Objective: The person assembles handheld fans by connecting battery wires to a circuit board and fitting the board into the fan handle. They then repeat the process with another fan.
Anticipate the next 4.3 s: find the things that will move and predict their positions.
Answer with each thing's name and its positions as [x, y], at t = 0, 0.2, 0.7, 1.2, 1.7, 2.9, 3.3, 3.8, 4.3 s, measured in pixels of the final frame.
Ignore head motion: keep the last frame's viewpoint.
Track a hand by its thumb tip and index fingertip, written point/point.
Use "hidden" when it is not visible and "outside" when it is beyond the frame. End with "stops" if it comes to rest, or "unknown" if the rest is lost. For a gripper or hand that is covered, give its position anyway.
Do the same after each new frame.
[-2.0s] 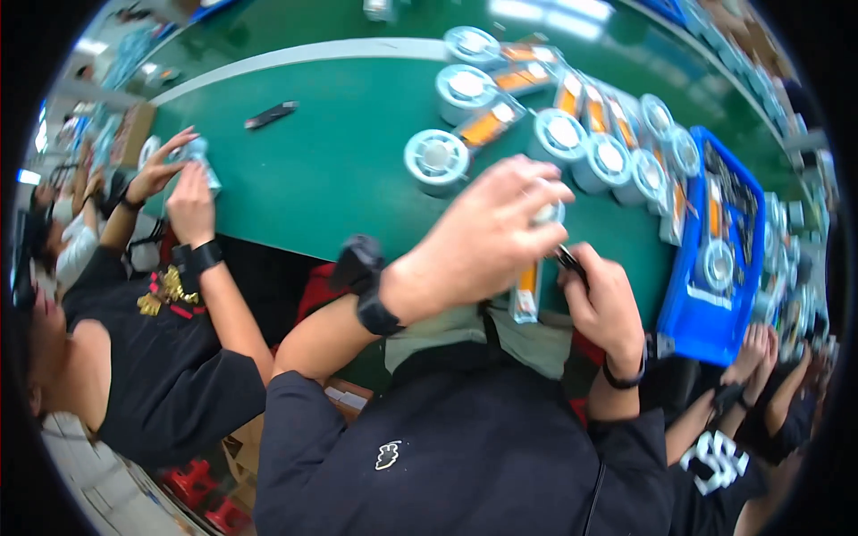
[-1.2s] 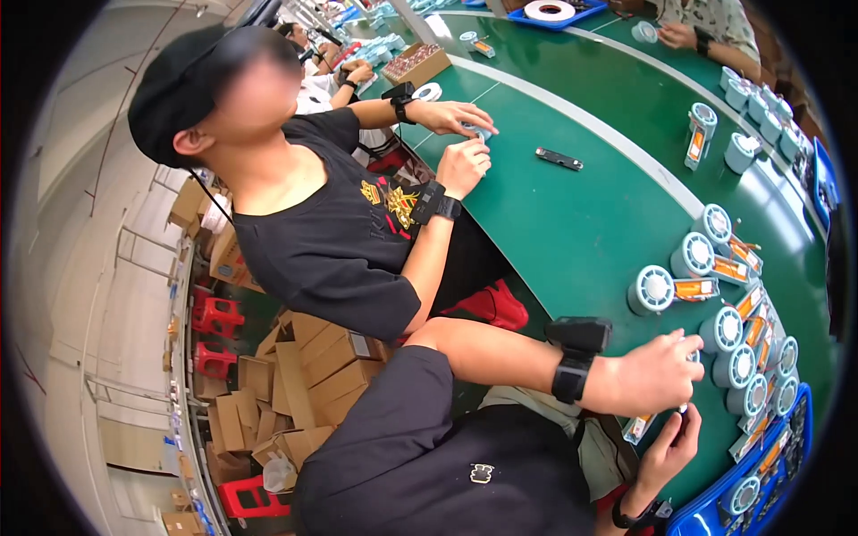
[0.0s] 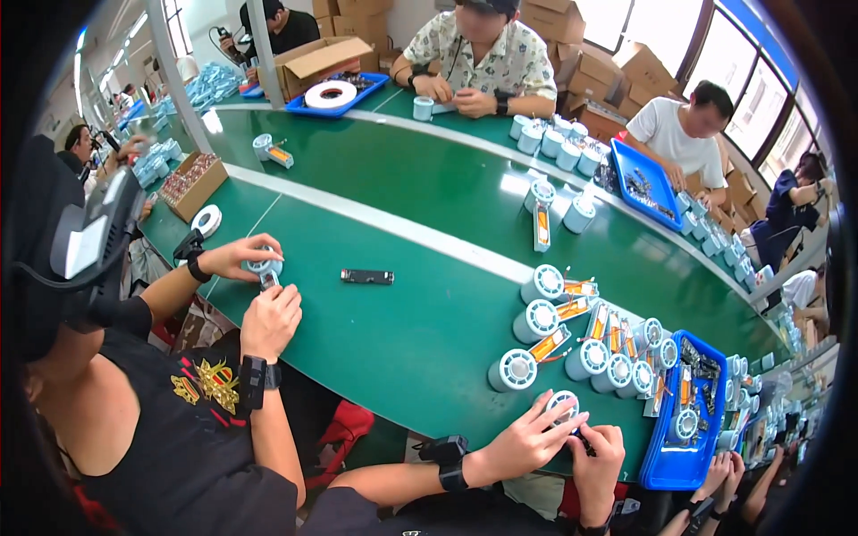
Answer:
light blue handheld fan: [566, 419] [565, 417] [558, 419] [547, 422] [554, 425] [613, 274] hidden hidden hidden
black circuit board: [583, 440] [580, 440] [566, 437] [553, 439] [559, 439] hidden hidden hidden hidden
light blue handheld fan: [540, 210] [540, 210] [540, 210] [540, 210] [540, 210] [540, 210] [680, 276] [549, 430] [556, 435]
left hand: [564, 439]/[574, 422] [562, 439]/[571, 422] [551, 436]/[551, 426] [534, 433]/[533, 427] [546, 433]/[546, 429] [634, 272]/[615, 262] [679, 318]/[667, 314] [558, 462]/[560, 451] [557, 467]/[577, 440]
right hand: [569, 443]/[582, 428] [567, 443]/[579, 429] [576, 447]/[576, 430] [564, 450]/[565, 432] [568, 451]/[569, 433] [581, 454]/[579, 446] [586, 445]/[582, 440] [615, 455]/[615, 446] [672, 449]/[691, 436]

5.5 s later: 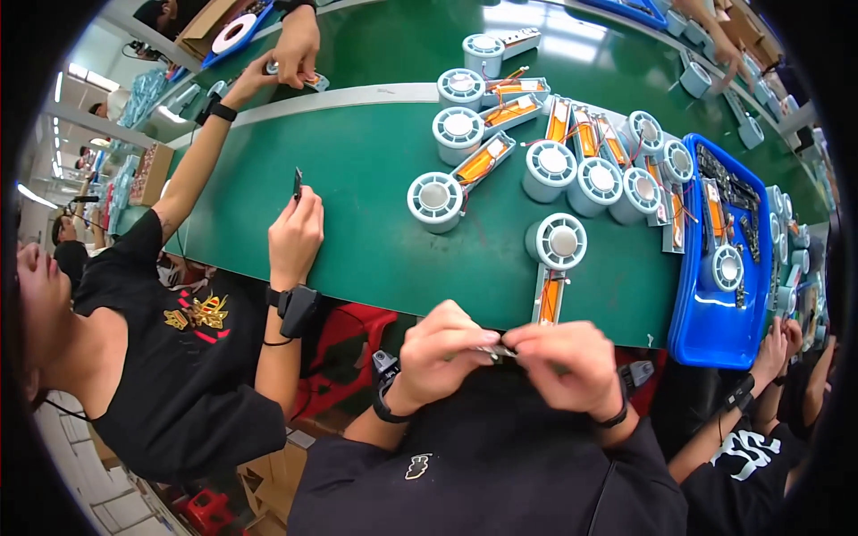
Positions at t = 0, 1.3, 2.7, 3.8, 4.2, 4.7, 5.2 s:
black circuit board: [499, 351] [515, 280] [526, 281] [541, 283] [547, 298] stops
left hand: [486, 346]/[489, 330] [518, 293]/[522, 262] [540, 284]/[541, 255] [555, 299]/[552, 272] [563, 315]/[560, 287] [552, 322]/[552, 294] [555, 313]/[540, 262]
right hand: [526, 348]/[523, 337] [540, 283]/[538, 277] [562, 270]/[549, 254] [563, 279]/[569, 272] [568, 285]/[582, 274] [560, 301]/[565, 279] [556, 293]/[558, 276]

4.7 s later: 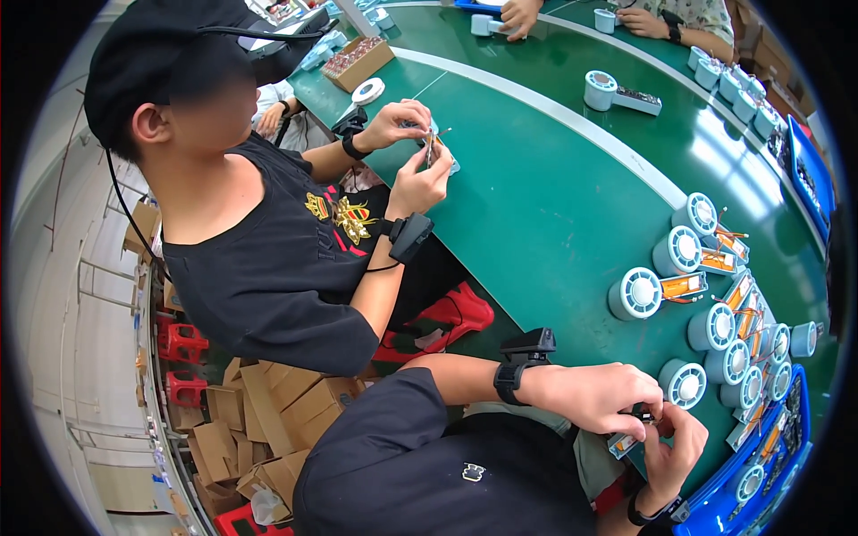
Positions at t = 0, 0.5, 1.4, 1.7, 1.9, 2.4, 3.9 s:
black circuit board: [642, 414] [646, 413] [632, 401] [641, 403] [646, 404] [642, 410] [643, 393]
left hand: [635, 440]/[649, 419] [643, 435]/[660, 389] [628, 422]/[652, 385] [631, 421]/[655, 400] [634, 419]/[659, 401] [628, 418]/[657, 403] [623, 404]/[649, 394]
right hand: [645, 425]/[662, 414] [649, 419]/[662, 409] [650, 427]/[649, 417] [666, 406]/[668, 395] [665, 409]/[668, 395] [651, 413]/[653, 400] [649, 411]/[661, 402]

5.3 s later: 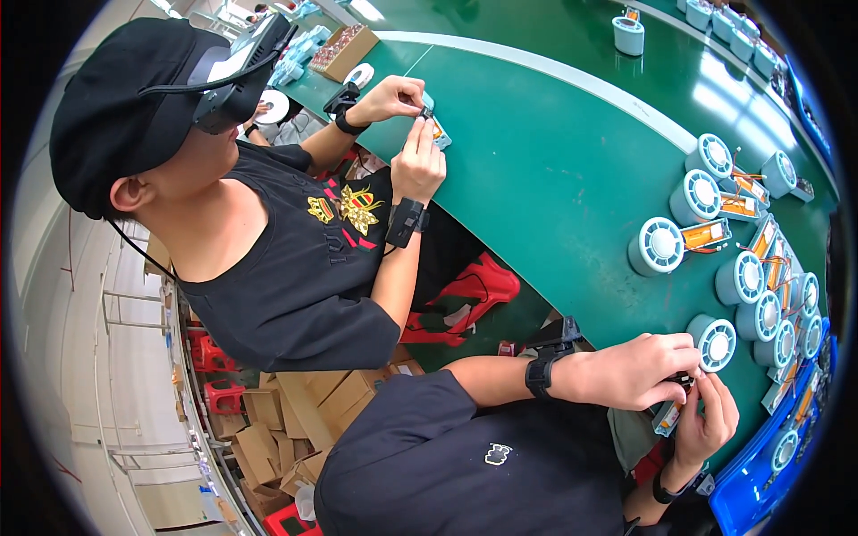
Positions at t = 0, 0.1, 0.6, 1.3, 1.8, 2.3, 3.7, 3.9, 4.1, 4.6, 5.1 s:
black circuit board: [684, 379] [685, 376] [681, 384] [688, 380] [679, 375] [673, 365] [693, 398] [702, 402] [703, 401] [710, 383] [715, 404]
left hand: [676, 401]/[688, 378] [678, 398]/[689, 376] [678, 406]/[690, 380] [683, 400]/[697, 371] [675, 401]/[684, 380] [666, 383]/[687, 365] [682, 418]/[709, 375] [682, 388]/[712, 366] [687, 383]/[700, 380] [702, 371]/[708, 364] [689, 384]/[695, 368]
right hand: [697, 385]/[703, 372] [697, 386]/[703, 373] [692, 387]/[697, 380] [697, 380]/[702, 373] [696, 376]/[704, 387] [686, 366]/[697, 367] [667, 414]/[683, 416] [680, 410]/[693, 408] [698, 414]/[708, 404] [705, 386]/[711, 371] [703, 395]/[711, 378]

